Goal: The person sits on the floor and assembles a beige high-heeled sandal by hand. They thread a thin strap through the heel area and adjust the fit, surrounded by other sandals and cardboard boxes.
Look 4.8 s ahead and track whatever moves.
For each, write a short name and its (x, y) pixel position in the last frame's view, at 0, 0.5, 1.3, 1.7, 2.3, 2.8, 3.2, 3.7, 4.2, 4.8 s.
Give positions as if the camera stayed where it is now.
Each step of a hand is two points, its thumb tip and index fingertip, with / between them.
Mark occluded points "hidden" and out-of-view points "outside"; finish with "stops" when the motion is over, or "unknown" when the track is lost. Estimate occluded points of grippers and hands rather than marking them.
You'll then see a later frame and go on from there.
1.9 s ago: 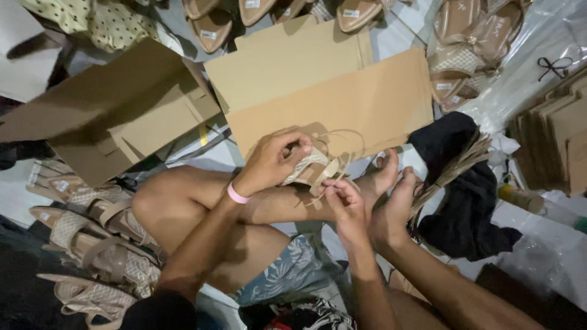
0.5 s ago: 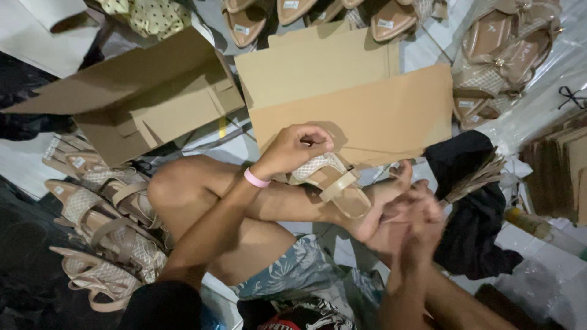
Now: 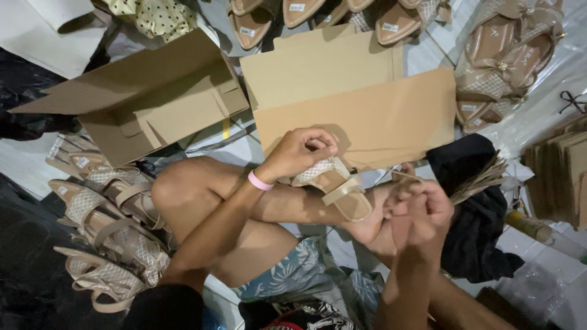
beige woven high-heeled sandal: (334, 182) (324, 184) (326, 184) (328, 184) (325, 156) (324, 157) (320, 154) (321, 156) (325, 162) (326, 165)
thin beige strap: (376, 166) (368, 135) (369, 136) (372, 150) (334, 148) (322, 155) (319, 140) (323, 140) (327, 155) (354, 169)
left hand: (335, 151)/(334, 148) (332, 162)/(331, 158) (335, 163)/(333, 158) (335, 155)/(333, 152) (328, 124)/(328, 125) (326, 135)/(326, 136) (326, 139)/(326, 136) (321, 142)/(328, 136) (324, 141)/(328, 141) (321, 134)/(322, 132)
right hand: (418, 192)/(411, 187) (365, 169)/(364, 165) (367, 172)/(366, 168) (346, 186)/(354, 179) (326, 159)/(322, 157) (319, 166)/(317, 161) (318, 157)/(319, 151) (341, 156)/(349, 138) (334, 155)/(334, 146) (389, 198)/(383, 194)

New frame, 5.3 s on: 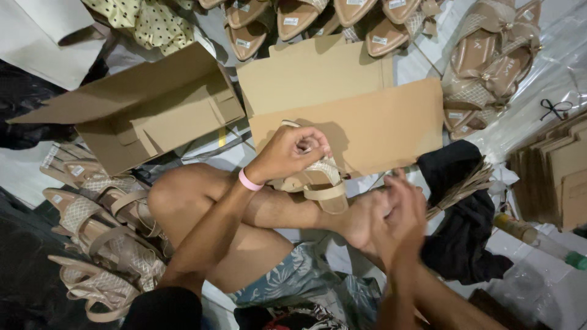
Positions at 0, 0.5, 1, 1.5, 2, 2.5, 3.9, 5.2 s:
beige woven high-heeled sandal: (321, 175) (316, 174) (308, 153) (306, 161) (320, 184) (320, 179) stops
thin beige strap: (353, 172) (325, 156) (323, 144) (324, 137) (337, 169) (334, 169) (335, 178) (331, 177)
left hand: (326, 149)/(325, 151) (324, 147)/(322, 143) (320, 136)/(317, 128) (331, 123)/(328, 115) (352, 160)/(352, 151) (335, 166)/(334, 155) (327, 181)/(326, 173) (327, 167)/(320, 168)
right hand: (377, 199)/(390, 181) (329, 164)/(327, 160) (325, 150)/(328, 146) (325, 135)/(327, 130) (335, 163)/(337, 155) (334, 178)/(338, 167) (335, 181)/(338, 172) (337, 187)/(336, 183)

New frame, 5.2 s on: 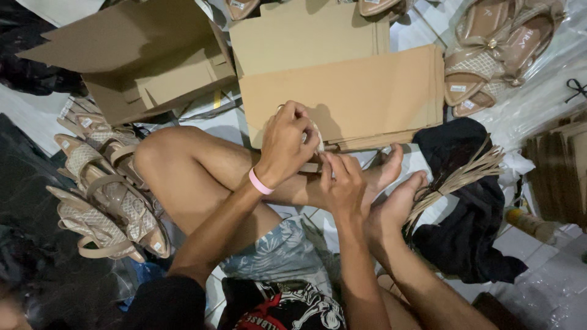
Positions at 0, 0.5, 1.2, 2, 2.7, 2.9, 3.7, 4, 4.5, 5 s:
thin beige strap: (320, 147) (320, 149) (323, 147) (321, 146) (320, 148) (328, 148) (324, 145) (329, 142) (330, 144) (358, 143)
left hand: (314, 134)/(307, 135) (308, 145)/(310, 137) (318, 150)/(318, 138) (316, 132)/(309, 123) (305, 128)/(303, 126) (307, 126)/(305, 122) (308, 129)/(308, 120) (309, 129)/(310, 120) (303, 135)/(315, 124) (312, 134)/(314, 124)
right hand: (328, 160)/(327, 154) (324, 161)/(327, 153) (324, 156)/(328, 149) (324, 155)/(327, 154) (326, 153)/(331, 152) (331, 153)/(334, 157) (329, 146)/(332, 141) (336, 149)/(337, 138) (335, 155)/(340, 153) (382, 145)/(389, 141)

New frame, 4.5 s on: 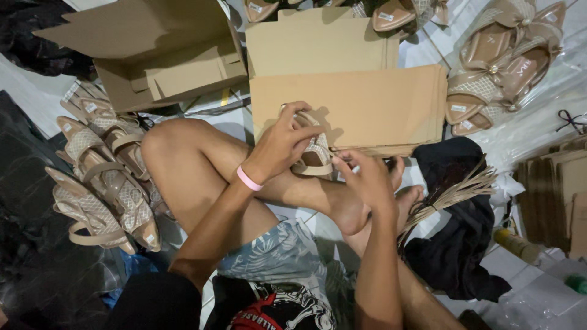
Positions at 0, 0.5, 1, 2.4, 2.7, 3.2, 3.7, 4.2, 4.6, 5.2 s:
thin beige strap: (332, 151) (360, 153) (346, 161) (329, 149) (325, 149) (324, 146) (323, 147) (327, 148) (326, 150) (323, 152)
left hand: (308, 139)/(320, 130) (317, 139)/(320, 130) (316, 137)/(320, 128) (316, 147)/(320, 136) (317, 146)/(319, 138) (319, 146)/(317, 139) (311, 148)/(316, 137) (320, 155)/(320, 142) (319, 153)/(319, 145) (308, 160)/(315, 150)
right hand: (336, 162)/(340, 161) (382, 157)/(389, 153) (368, 149)/(377, 134) (334, 146)/(334, 152) (331, 154)/(332, 152) (330, 151)/(332, 150) (330, 150)/(328, 149) (335, 150)/(335, 150) (331, 155)/(332, 152) (327, 156)/(330, 153)

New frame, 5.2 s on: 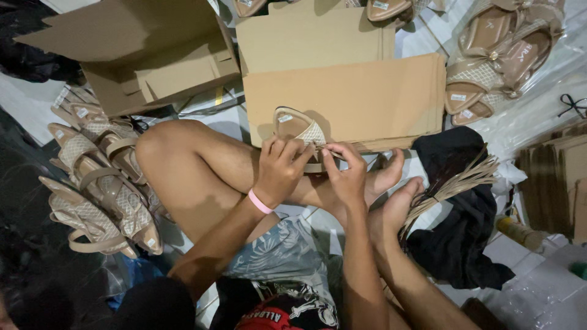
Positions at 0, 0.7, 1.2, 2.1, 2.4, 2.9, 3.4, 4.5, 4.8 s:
thin beige strap: (321, 148) (322, 144) (316, 144) (318, 141) (318, 134) stops
left hand: (306, 157)/(313, 146) (309, 145)/(312, 138) (309, 144)/(308, 138) (314, 144)/(315, 137) (309, 141)/(314, 131) (302, 141)/(313, 133) (307, 140)/(312, 132) (306, 145)/(313, 135) (301, 139)/(312, 129)
right hand: (326, 151)/(329, 148) (329, 146)/(327, 144) (318, 150)/(322, 145) (324, 143)/(324, 141) (323, 132)/(318, 138) (324, 127)/(317, 142) (323, 127)/(318, 129) (321, 145)/(324, 138) (322, 140)/(324, 133)

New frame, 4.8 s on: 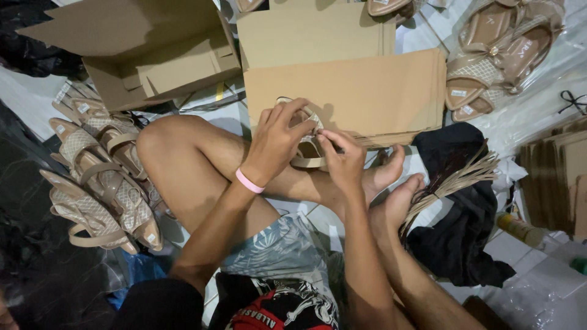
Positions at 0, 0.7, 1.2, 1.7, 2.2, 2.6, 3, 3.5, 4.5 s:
thin beige strap: (317, 131) (329, 136) (328, 130) (331, 133) (323, 134) stops
left hand: (302, 135)/(313, 124) (293, 130)/(302, 119) (304, 148)/(312, 133) (310, 143)/(316, 135) (275, 142)/(293, 130) (275, 166)/(284, 150) (285, 155)/(282, 155) (286, 163)/(306, 155) (294, 149)/(303, 134)
right hand: (322, 137)/(324, 130) (324, 139)/(335, 119) (337, 129)/(337, 118) (340, 135)/(347, 121) (328, 133)/(332, 121) (323, 139)/(327, 124) (323, 137)/(326, 123) (328, 134)/(328, 124) (327, 132)/(325, 124)

